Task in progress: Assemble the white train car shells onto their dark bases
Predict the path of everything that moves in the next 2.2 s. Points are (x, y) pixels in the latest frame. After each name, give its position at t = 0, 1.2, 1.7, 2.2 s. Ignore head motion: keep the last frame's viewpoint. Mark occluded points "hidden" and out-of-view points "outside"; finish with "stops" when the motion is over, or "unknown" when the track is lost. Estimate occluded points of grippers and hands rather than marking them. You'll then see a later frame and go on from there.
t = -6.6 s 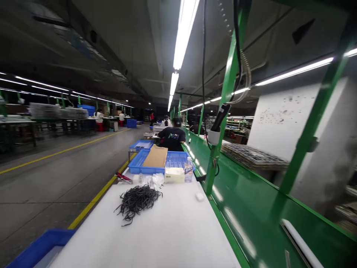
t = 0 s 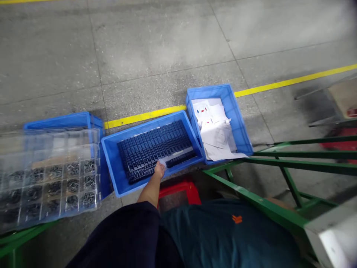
long dark blue train base: hidden hidden (167, 156) outside

